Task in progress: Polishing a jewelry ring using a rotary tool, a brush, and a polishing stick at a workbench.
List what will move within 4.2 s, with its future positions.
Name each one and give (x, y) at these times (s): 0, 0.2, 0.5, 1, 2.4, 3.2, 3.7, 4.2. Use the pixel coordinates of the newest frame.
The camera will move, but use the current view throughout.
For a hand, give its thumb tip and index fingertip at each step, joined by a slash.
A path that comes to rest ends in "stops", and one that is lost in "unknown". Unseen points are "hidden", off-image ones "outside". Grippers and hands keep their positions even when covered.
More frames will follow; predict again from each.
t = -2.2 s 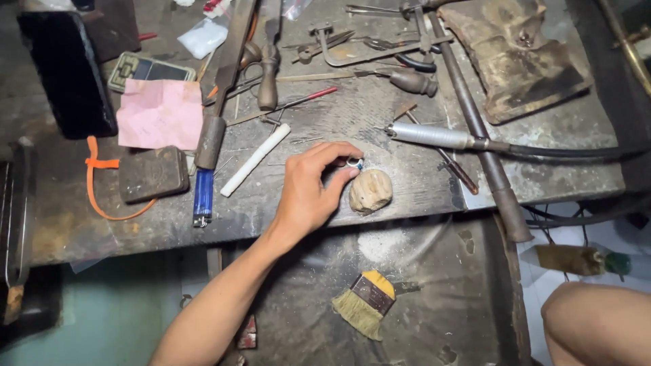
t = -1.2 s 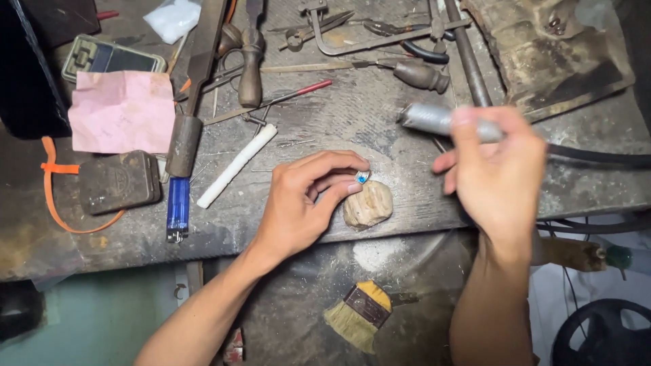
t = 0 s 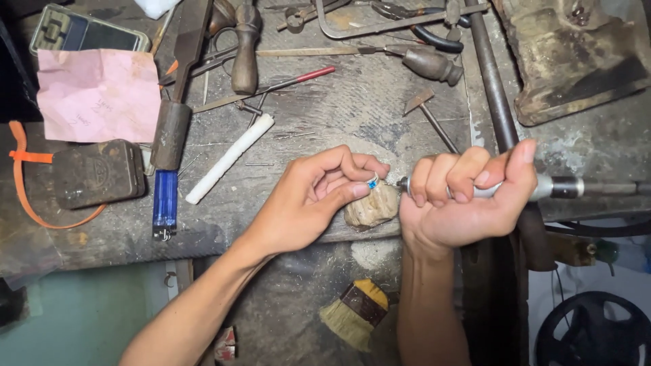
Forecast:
silver rotary tool handpiece: (486, 186) (485, 190) (483, 198) stops
left hand: (368, 187)/(360, 192) (368, 186)/(349, 191) (369, 186)/(348, 191) (370, 188)/(355, 191) (370, 187)/(347, 195) (370, 186)/(364, 190) (371, 184)/(351, 191) (370, 184)/(348, 190)
right hand: (534, 155)/(480, 184) (509, 157)/(474, 191) (496, 165)/(471, 195) (492, 166)/(470, 195) (480, 168)/(467, 197) (476, 168)/(466, 195) stops

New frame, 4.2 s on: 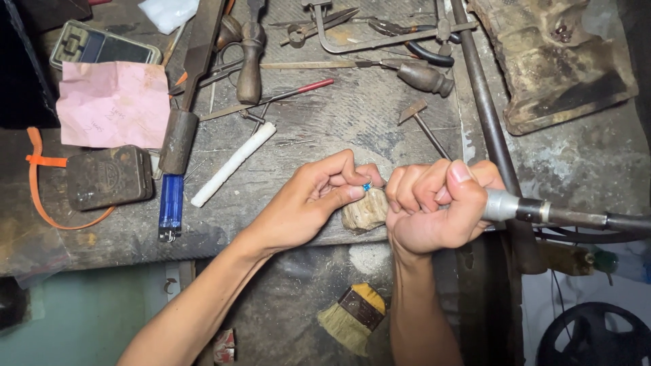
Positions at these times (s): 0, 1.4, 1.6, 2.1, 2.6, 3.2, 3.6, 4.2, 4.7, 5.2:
silver rotary tool handpiece: (464, 200) (494, 213) (493, 214) (473, 213) (464, 211) (462, 205) (461, 204) (462, 203) stops
right hand: (458, 168)/(455, 196) (519, 178)/(489, 208) (514, 178)/(488, 209) (484, 183)/(462, 209) (467, 182)/(455, 205) (451, 176)/(453, 201) (449, 175)/(448, 201) (449, 173)/(448, 199) stops

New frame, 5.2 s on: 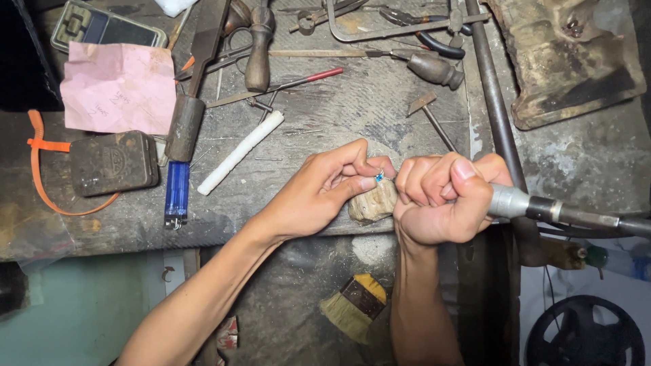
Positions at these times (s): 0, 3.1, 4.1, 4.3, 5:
silver ring with blue stone: (379, 176) (373, 181) (352, 170) stops
silver rotary tool handpiece: (474, 194) (513, 335) (477, 183) (473, 186) (468, 192)
white polishing stick: (240, 153) (240, 153) (203, 188) (279, 131) (336, 166)
left hand: (375, 178)/(354, 180) (368, 187)/(362, 168) (289, 146)/(286, 125) (281, 139)/(283, 123) (339, 178)/(338, 153)
right hand: (461, 166)/(461, 190) (625, 344)/(614, 344) (508, 146)/(490, 147) (493, 147)/(497, 146) (504, 161)/(488, 155)

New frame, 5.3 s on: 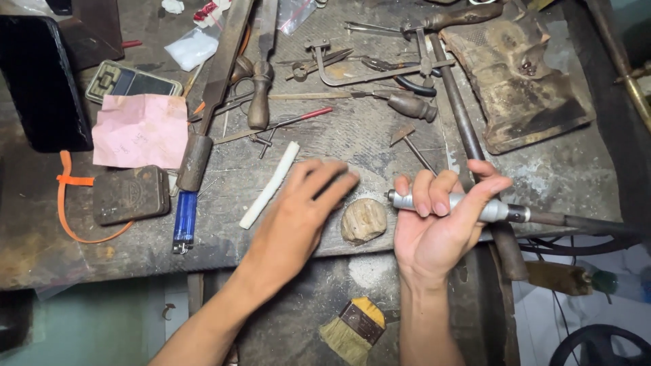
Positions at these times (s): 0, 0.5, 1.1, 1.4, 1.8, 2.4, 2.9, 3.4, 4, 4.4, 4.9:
silver ring with blue stone: (350, 194) (364, 199) stops
left hand: (332, 201)/(352, 175) (355, 201)/(364, 199) (360, 200)/(353, 205) (361, 199)/(348, 205) (361, 200)/(350, 205) (360, 200)/(349, 206) (361, 198)/(348, 206) (361, 197)/(351, 205) (361, 198)/(353, 205) (361, 198)/(349, 206) (362, 197)/(348, 206)
right hand: (504, 185)/(469, 170) (500, 177)/(457, 200) (454, 174)/(449, 202) (453, 175)/(447, 203) (452, 175)/(448, 204) (453, 177)/(447, 203) (450, 175)/(446, 202) (450, 176)/(445, 203) (450, 177)/(447, 203) (445, 176)/(445, 202) (450, 179)/(446, 205)

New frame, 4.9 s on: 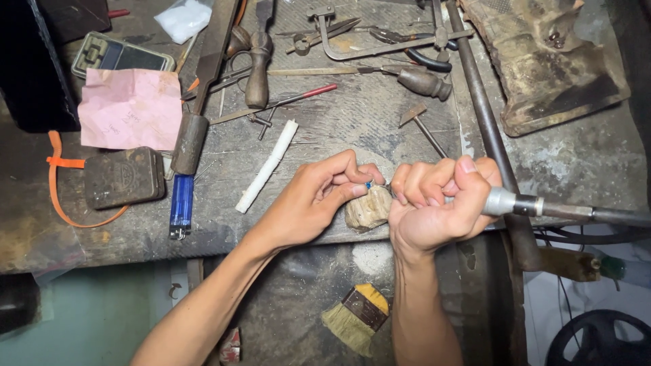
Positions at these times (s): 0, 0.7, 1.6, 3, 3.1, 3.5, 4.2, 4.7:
silver ring with blue stone: (369, 185) (369, 184) (368, 186) (368, 184) (368, 185) (367, 184) (354, 176) (341, 176)
silver rotary tool handpiece: (464, 197) (464, 197) (464, 194) (461, 197) (460, 197) (480, 204) (489, 210) (482, 209)
white polishing stick: (269, 166) (269, 166) (269, 166) (269, 166) (269, 166) (269, 166) (269, 166) (279, 150)
left hand: (364, 184)/(349, 193) (364, 184)/(347, 192) (363, 183)/(347, 192) (362, 183)/(350, 191) (362, 183)/(349, 190) (362, 184)/(357, 187) (349, 180)/(356, 175) (289, 160)/(272, 144)
right hand: (462, 165)/(457, 192) (461, 166)/(456, 195) (458, 163)/(456, 191) (453, 164)/(450, 194) (452, 165)/(451, 193) (478, 170)/(469, 198) (490, 177)/(480, 206) (484, 177)/(474, 207)

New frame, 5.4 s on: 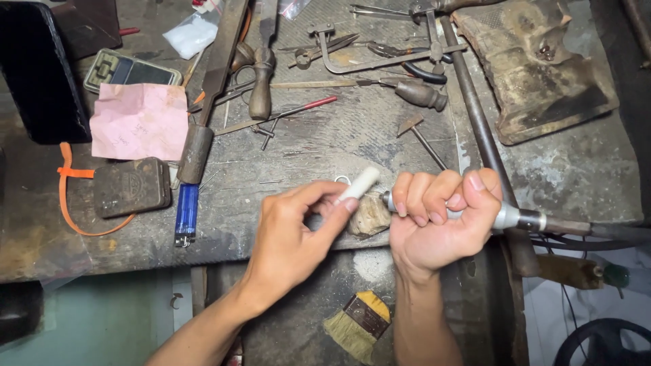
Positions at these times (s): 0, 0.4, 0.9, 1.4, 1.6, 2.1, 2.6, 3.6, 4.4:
silver ring with blue stone: (342, 181) (355, 186) (372, 193) stops
silver rotary tool handpiece: (465, 210) (472, 209) (476, 209) (466, 207) (464, 207) (460, 208) (462, 202) stops
white polishing stick: (349, 196) (261, 159) stops
left hand: (349, 203)/(348, 189) (336, 197)/(358, 169) (366, 197)/(377, 180) (368, 197)/(365, 200) (366, 195)/(358, 200) (366, 193)/(351, 201) stops
right hand: (470, 180)/(457, 206) (478, 178)/(465, 205) (472, 177)/(468, 202) (460, 176)/(458, 199) (457, 176)/(454, 200) (445, 177)/(448, 203) (444, 172)/(446, 201) (446, 172)/(450, 196) (441, 172)/(442, 200)

